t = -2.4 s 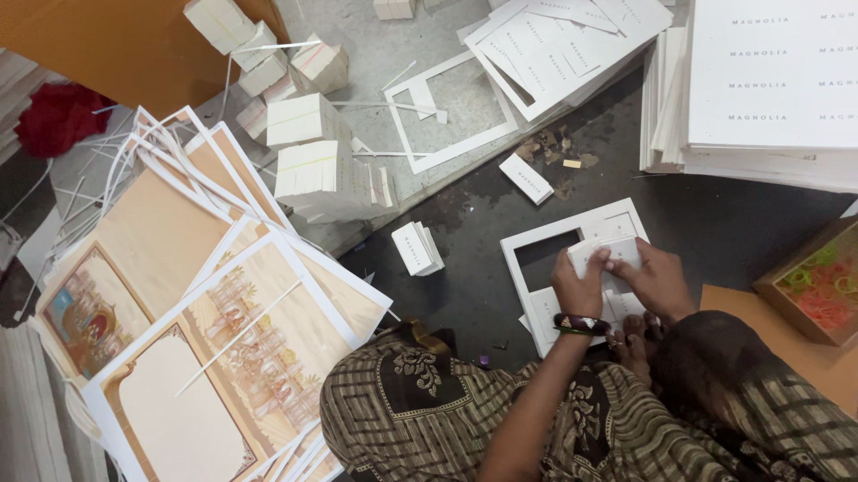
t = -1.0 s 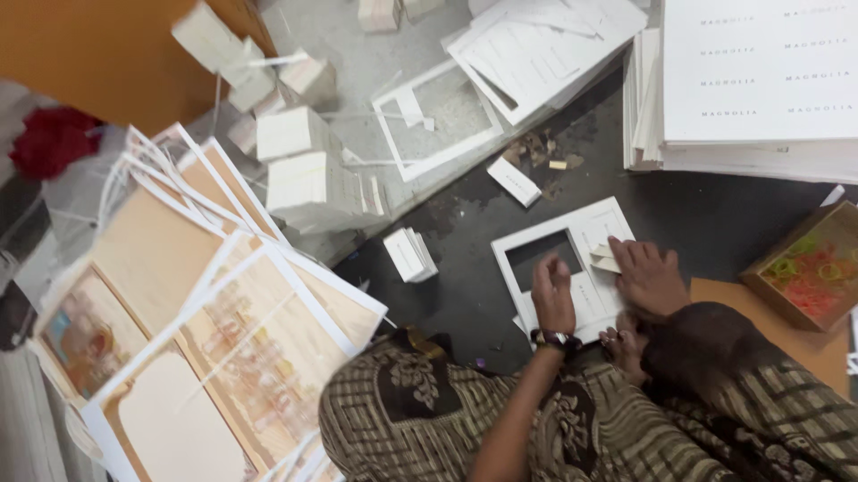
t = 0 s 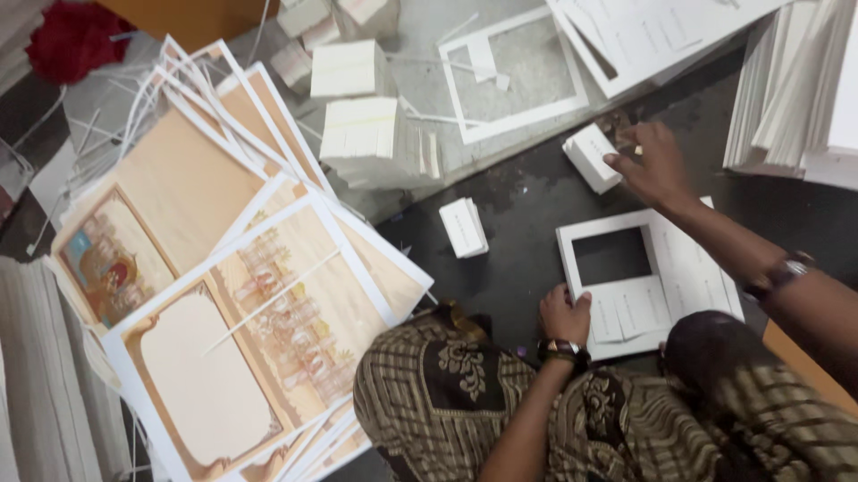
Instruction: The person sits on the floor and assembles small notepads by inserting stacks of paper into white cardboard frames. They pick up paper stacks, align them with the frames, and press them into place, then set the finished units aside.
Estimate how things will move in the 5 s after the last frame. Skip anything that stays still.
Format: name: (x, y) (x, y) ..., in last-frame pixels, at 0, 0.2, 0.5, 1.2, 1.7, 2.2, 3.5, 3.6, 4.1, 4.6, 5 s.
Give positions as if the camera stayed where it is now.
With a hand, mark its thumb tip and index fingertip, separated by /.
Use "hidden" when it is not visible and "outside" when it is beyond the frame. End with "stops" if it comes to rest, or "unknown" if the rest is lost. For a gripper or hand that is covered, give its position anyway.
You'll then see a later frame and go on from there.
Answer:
die-cut white sheet stack: (649, 281) (644, 271) (639, 268) (639, 266) (638, 269) stops
small white card stack: hidden hidden hidden hidden hidden (609, 319) (623, 295) (628, 293) (638, 272) (642, 273) (668, 272)
left hand: (587, 298)/(571, 289) (562, 292)/(561, 281) (560, 311)/(552, 299) (540, 279)/(538, 275) (564, 269)/(555, 273) (570, 266)/(565, 262) (635, 306)/(645, 276) (633, 308)/(646, 273) (638, 296)/(630, 260) (642, 274)/(624, 252) (655, 270)/(650, 259)
right hand: (607, 155)/(622, 132) (602, 279)/(597, 255) (598, 318)/(589, 276) (595, 314)/(583, 279) (600, 320)/(580, 285) (612, 329)/(610, 301) (629, 254)/(626, 235) (664, 238)/(661, 217) (665, 265)/(669, 258) (659, 270)/(649, 256) (684, 272)/(689, 229)

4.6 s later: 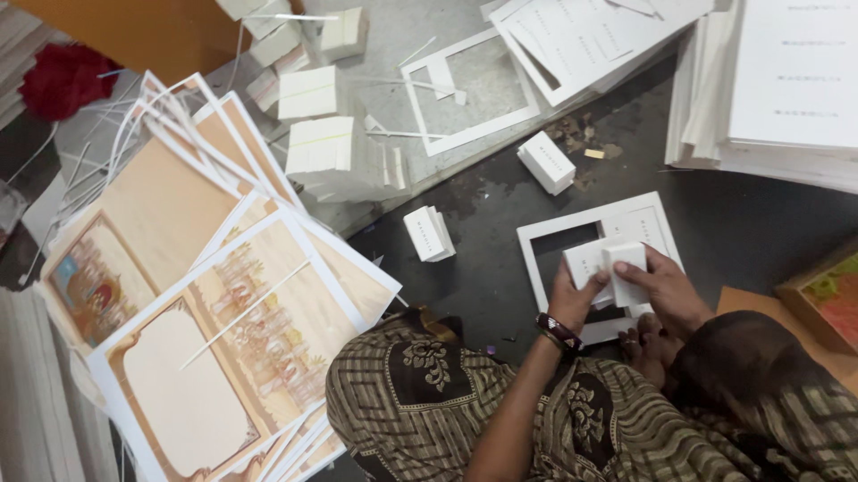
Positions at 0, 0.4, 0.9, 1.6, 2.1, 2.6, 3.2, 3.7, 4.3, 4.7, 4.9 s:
small white card stack: (607, 270) (630, 267) (709, 243) (664, 265) (662, 260) (563, 218) (485, 193) stops
small white card stack: hidden hidden hidden hidden hidden hidden hidden hidden (630, 247) (625, 246) (627, 270)
left hand: (607, 271)/(590, 251) (618, 266)/(614, 256) (605, 233)/(599, 226) (665, 284)/(632, 231) (646, 280)/(630, 231) (568, 227)/(557, 218) (492, 183)/(481, 194) (622, 258)/(593, 254) (628, 248)/(611, 241) (636, 251)/(632, 246) (629, 277)/(634, 271)
right hand: (621, 266)/(614, 254) (643, 267)/(647, 226) (693, 242)/(685, 223) (641, 290)/(667, 233) (645, 281)/(655, 238) (634, 221)/(615, 214) (659, 247)/(671, 224) (639, 222)/(646, 223) (655, 220)/(644, 233) (659, 212)/(637, 224) (674, 201)/(658, 224)

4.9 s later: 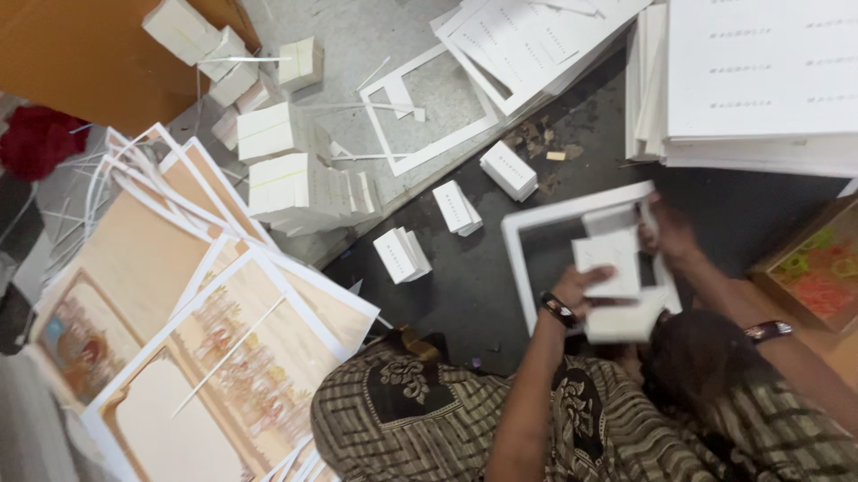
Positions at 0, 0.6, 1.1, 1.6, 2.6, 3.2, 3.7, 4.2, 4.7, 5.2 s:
small white card stack: (606, 264) (594, 257) (613, 254) (601, 250) (555, 283) (457, 196) (456, 207) stops
small white card stack: (625, 319) (625, 319) (625, 319) (625, 319) (625, 319) (625, 319) (625, 319) (643, 310) (597, 263) (605, 255)
left hand: (611, 270)/(616, 263) (602, 263)/(599, 254) (611, 248)/(606, 241) (607, 247)/(597, 237) (536, 266)/(551, 267) (460, 189)/(449, 186) (462, 218)/(430, 210) (614, 310)/(641, 288) (585, 275)/(567, 240) (587, 268)/(585, 248)
right hand: (646, 189)/(634, 213) (659, 248)/(652, 234) (619, 250)/(625, 233) (615, 243)/(628, 227) (559, 274)/(561, 241) (457, 197)/(457, 178) (647, 251)/(630, 234) (679, 322)/(649, 288) (610, 275)/(605, 243) (612, 265)/(616, 247)

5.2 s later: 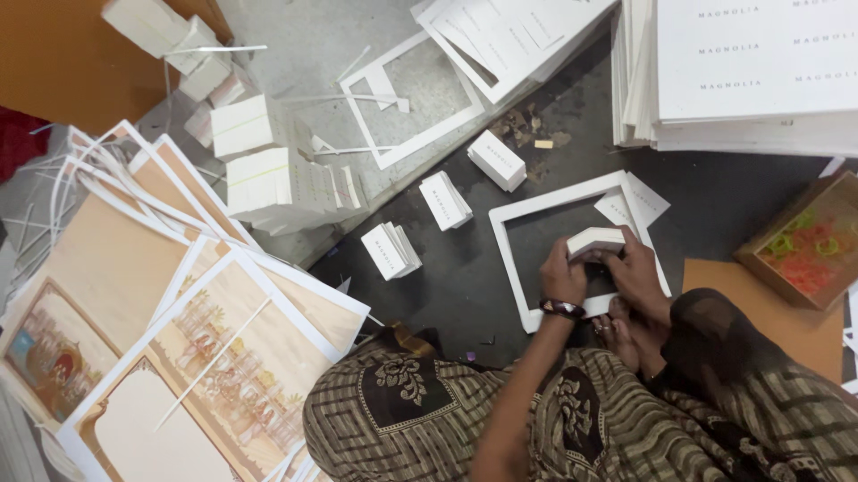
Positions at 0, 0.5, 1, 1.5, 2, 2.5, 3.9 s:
small white card stack: (595, 242) (579, 216) (533, 250) (540, 235) (519, 159) (504, 148) (497, 147)
left hand: (576, 255)/(574, 236) (538, 239)/(528, 222) (521, 241)/(519, 238) (514, 233)/(521, 222) (521, 161)/(507, 160) (493, 138)/(471, 159) (525, 278)/(520, 264)
right hand: (601, 252)/(604, 234) (626, 209)/(631, 196) (541, 246)/(534, 231) (560, 220)/(551, 215) (533, 175)/(521, 158) (517, 140)/(515, 124) outside/(857, 188)

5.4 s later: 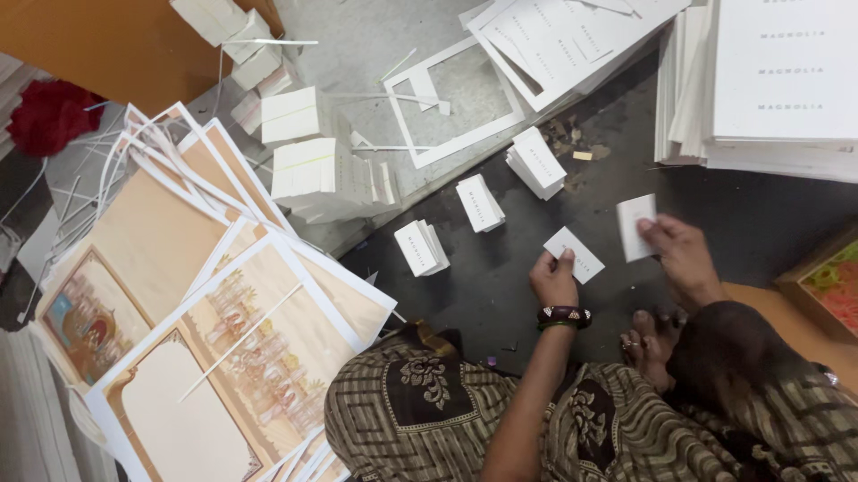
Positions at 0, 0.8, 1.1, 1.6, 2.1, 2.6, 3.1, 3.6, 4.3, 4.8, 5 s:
loose white printed cards: (606, 241) (538, 151) stops
die-cut white sheet stack: (791, 60) (791, 60) (791, 60) (840, 43) (852, 25) (793, 138) (773, 159) (694, 262) (643, 246) (620, 266) (619, 272)
left hand: (569, 249)/(569, 246) (548, 163)/(515, 149) (547, 165)/(509, 155) (710, 142)/(677, 108) (699, 146)/(666, 112) (674, 164)/(656, 157) (673, 185)/(669, 166) (597, 254)/(599, 233) (584, 240)/(582, 224) (576, 230)/(577, 225) (573, 246)/(577, 238)
right hand: (644, 227)/(633, 230) (548, 154)/(546, 134) (567, 166)/(569, 148) outside outside (853, 200)/(841, 204) (823, 211)/(820, 208) (704, 280)/(706, 252) (688, 247)/(682, 237) (656, 254)/(656, 254) (673, 241)/(702, 239)

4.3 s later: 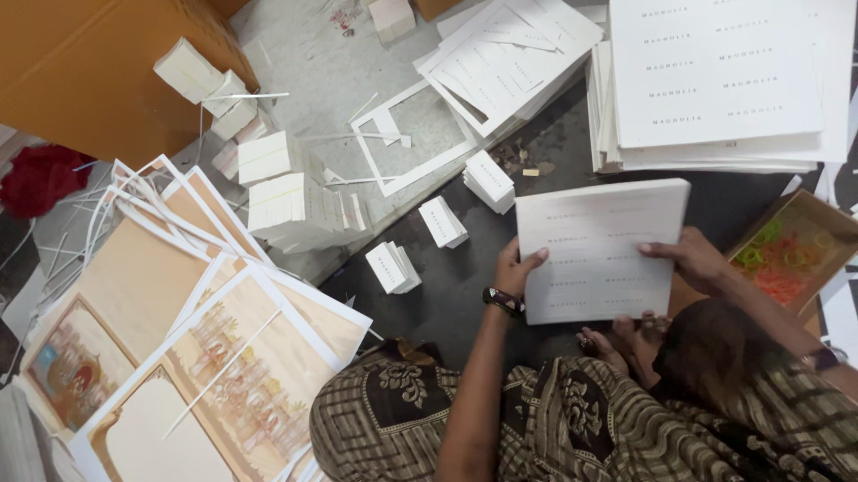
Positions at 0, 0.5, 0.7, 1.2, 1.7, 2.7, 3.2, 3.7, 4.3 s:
die-cut white sheet stack: (599, 250) (583, 272) (583, 278) (585, 284) (583, 293) (582, 277) (581, 273) (583, 280) (572, 266)
small white card stack: hidden hidden hidden hidden (556, 279) (556, 249) (548, 253) (582, 237) (566, 285)
left hand: (547, 251)/(544, 236) (540, 244)/(542, 239) (540, 259)/(544, 252) (547, 265)/(552, 256) (540, 278)/(555, 266) (552, 291)/(547, 268) (548, 279)/(542, 256) (549, 282)/(543, 261) (553, 289)/(548, 274)
right hand: (641, 247)/(636, 240) (615, 258)/(618, 259) (627, 244)/(654, 240) (575, 216)/(594, 238) (569, 223)/(582, 236) (546, 252)/(549, 243) (547, 251)/(550, 231) (568, 237)/(561, 236) (575, 283)/(570, 278)

